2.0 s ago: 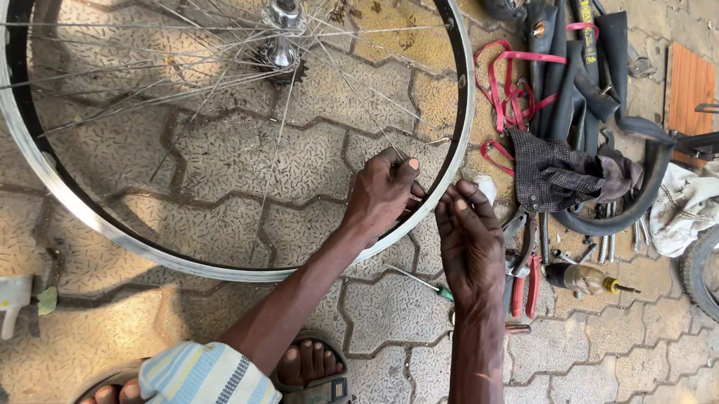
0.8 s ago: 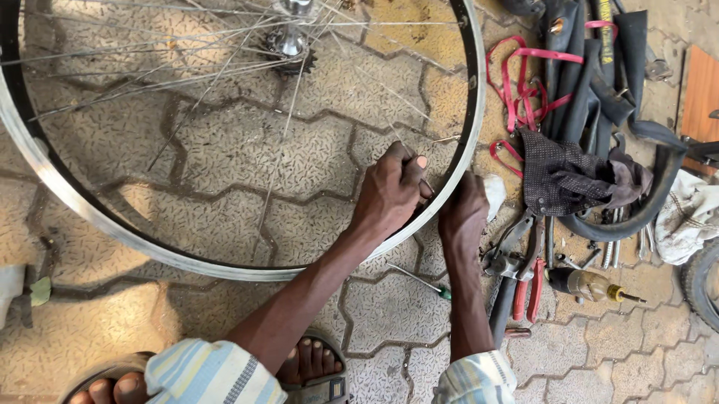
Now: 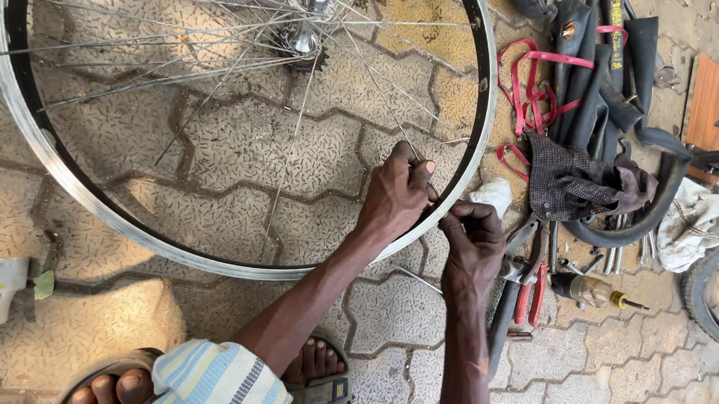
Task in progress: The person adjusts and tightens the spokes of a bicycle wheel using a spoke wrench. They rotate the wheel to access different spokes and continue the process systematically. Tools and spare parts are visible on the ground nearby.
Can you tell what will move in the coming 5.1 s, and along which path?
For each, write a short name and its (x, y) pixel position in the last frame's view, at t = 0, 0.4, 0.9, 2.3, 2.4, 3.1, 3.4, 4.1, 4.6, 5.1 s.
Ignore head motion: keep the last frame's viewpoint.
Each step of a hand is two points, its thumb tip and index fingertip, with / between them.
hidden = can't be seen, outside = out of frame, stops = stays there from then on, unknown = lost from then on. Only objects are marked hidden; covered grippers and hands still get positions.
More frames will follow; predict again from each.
bicycle wheel with silver rim and spokes: (281, 52) (284, 48) (279, 43) (280, 21) (282, 24) (290, 34) (296, 29) (304, 32) stops
left hand: (426, 159)/(420, 166) (428, 154)/(420, 160) (423, 150)/(415, 152) (418, 123)/(418, 140) (419, 122)/(418, 137) (393, 109)/(386, 123) (267, 88)/(257, 30) (290, 82)/(282, 85) (331, 72)/(340, 55) outside
right hand: (445, 213)/(457, 211) (444, 202)/(452, 195) (443, 192)/(445, 186) (457, 171)/(451, 164) (457, 169)/(450, 164) (444, 174)/(411, 163) (427, 175)/(420, 157) (451, 179)/(443, 155) (464, 173)/(457, 153) (459, 164)/(450, 150)

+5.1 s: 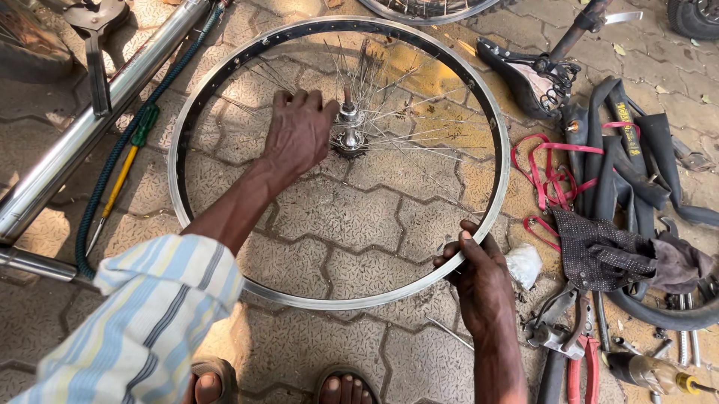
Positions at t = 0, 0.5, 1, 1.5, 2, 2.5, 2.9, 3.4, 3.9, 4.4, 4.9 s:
left hand: (319, 124)/(327, 111) (330, 149)/(329, 142) (369, 164)/(363, 164) (330, 168)/(339, 168) (388, 199)/(387, 175) (455, 230)/(443, 247) (451, 226)/(452, 235) (458, 221)/(456, 238) (463, 227)/(454, 244) (462, 228)/(457, 234) (456, 223)/(451, 229)
right hand: (467, 235)/(461, 225) (493, 210)/(485, 209) (490, 207)/(484, 209) (486, 213)/(478, 209) (491, 211)/(475, 210) (515, 259)/(513, 254) (488, 303)/(497, 280) (510, 295)/(512, 291) (496, 301)/(497, 298) (495, 299)/(499, 276) (532, 299)/(533, 294)

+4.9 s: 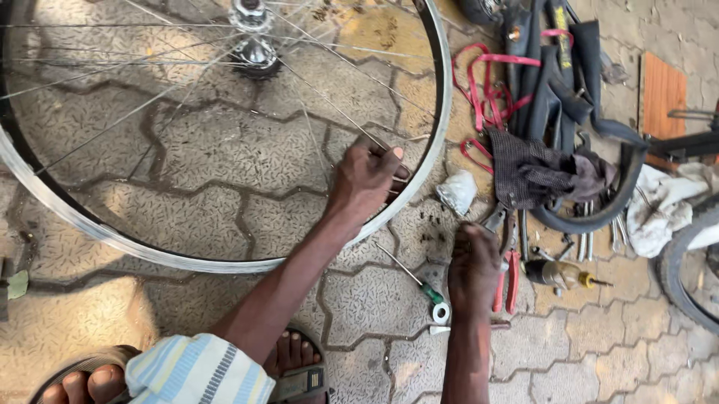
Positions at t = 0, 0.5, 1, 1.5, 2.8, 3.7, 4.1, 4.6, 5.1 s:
left hand: (394, 153)/(389, 160) (398, 157)/(388, 161) (399, 156)/(395, 161) (395, 155)/(391, 164) (430, 160)/(436, 129) (412, 165)/(426, 136) (409, 155)/(423, 136) (356, 147)/(325, 108) (385, 166)/(379, 179)
right hand: (469, 226)/(470, 221) (444, 190)/(447, 177) (426, 184)/(438, 180) (422, 178)/(431, 171) (426, 179)/(428, 173) (419, 182)/(427, 175) (418, 181)/(422, 173) (418, 180)/(422, 172) (437, 190)/(431, 181)

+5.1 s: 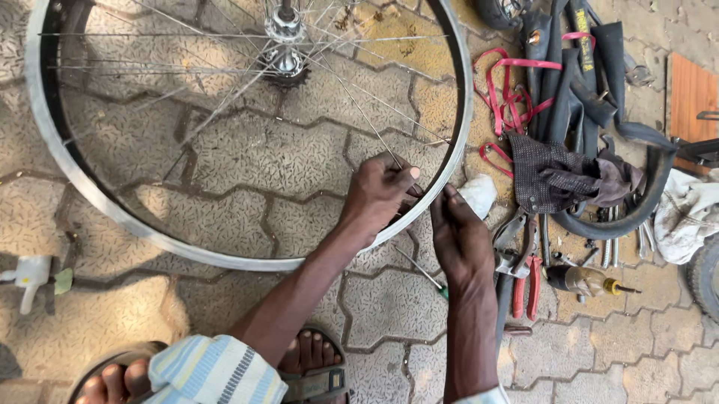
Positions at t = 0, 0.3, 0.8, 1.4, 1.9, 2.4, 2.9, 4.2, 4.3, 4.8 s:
left hand: (408, 170)/(401, 182) (408, 162)/(404, 164) (410, 161)/(402, 165) (407, 161)/(402, 165) (406, 165)/(397, 165) (421, 197)/(435, 175) (428, 195)/(441, 156) (421, 187)/(450, 154) (419, 184)/(446, 157) (425, 187)/(436, 152)
right hand: (459, 194)/(453, 184) (462, 202)/(461, 196) (441, 212)/(447, 202) (427, 209)/(438, 206) (423, 205)/(434, 194) (415, 207)/(420, 201) (419, 209)/(427, 202) (417, 209)/(425, 200) stops

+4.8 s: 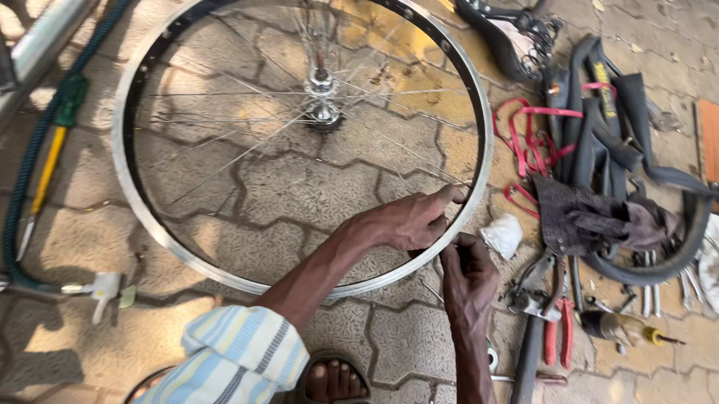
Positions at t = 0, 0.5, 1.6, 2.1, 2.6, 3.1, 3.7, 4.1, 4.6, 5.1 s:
bicycle wheel with silver rim and spokes: (315, 121) (319, 120) (322, 122) (291, 134) (283, 137) (285, 138) (279, 139) (279, 141) (283, 143) (284, 145)
left hand: (450, 226)/(461, 193) (402, 183)/(404, 158) (308, 93)/(321, 87) (307, 133)/(292, 126) (387, 186)/(329, 155) (404, 229)/(411, 225) (407, 223)/(417, 200) (423, 222)/(426, 207) (428, 233)/(430, 206) (436, 237)/(435, 201)
right hand: (444, 246)/(447, 241) (441, 244)/(446, 237) (478, 185)/(482, 173) (464, 156)/(464, 149) (467, 138)/(461, 139) (462, 142)/(460, 137) (474, 150)/(454, 151) (476, 174)/(460, 168) (453, 257)/(457, 233) (455, 253)/(462, 228)

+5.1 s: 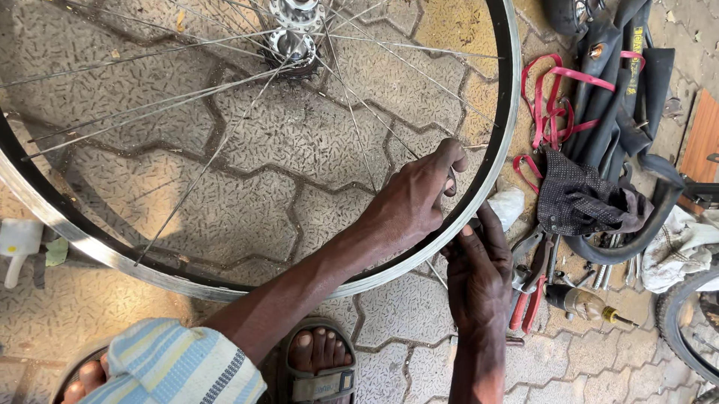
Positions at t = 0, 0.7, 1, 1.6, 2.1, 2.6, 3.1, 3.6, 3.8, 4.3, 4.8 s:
left hand: (441, 206)/(452, 168) (430, 204)/(466, 172) (440, 173)/(469, 149) (414, 210)/(415, 207) (410, 217)/(397, 216) (403, 201)/(393, 204) (405, 198)/(396, 201) (410, 200)/(399, 203) (412, 203)/(398, 209) (405, 207)/(391, 204) (402, 230)/(413, 216)
right hand: (466, 230)/(474, 201) (431, 246)/(471, 177) (421, 229)/(468, 175) (415, 227)/(461, 176) (406, 230)/(457, 170) (437, 226)/(443, 208) (425, 230)/(428, 208) (411, 230)/(427, 223) (408, 229)/(426, 222) (404, 215)/(410, 197) (404, 220)/(413, 202)

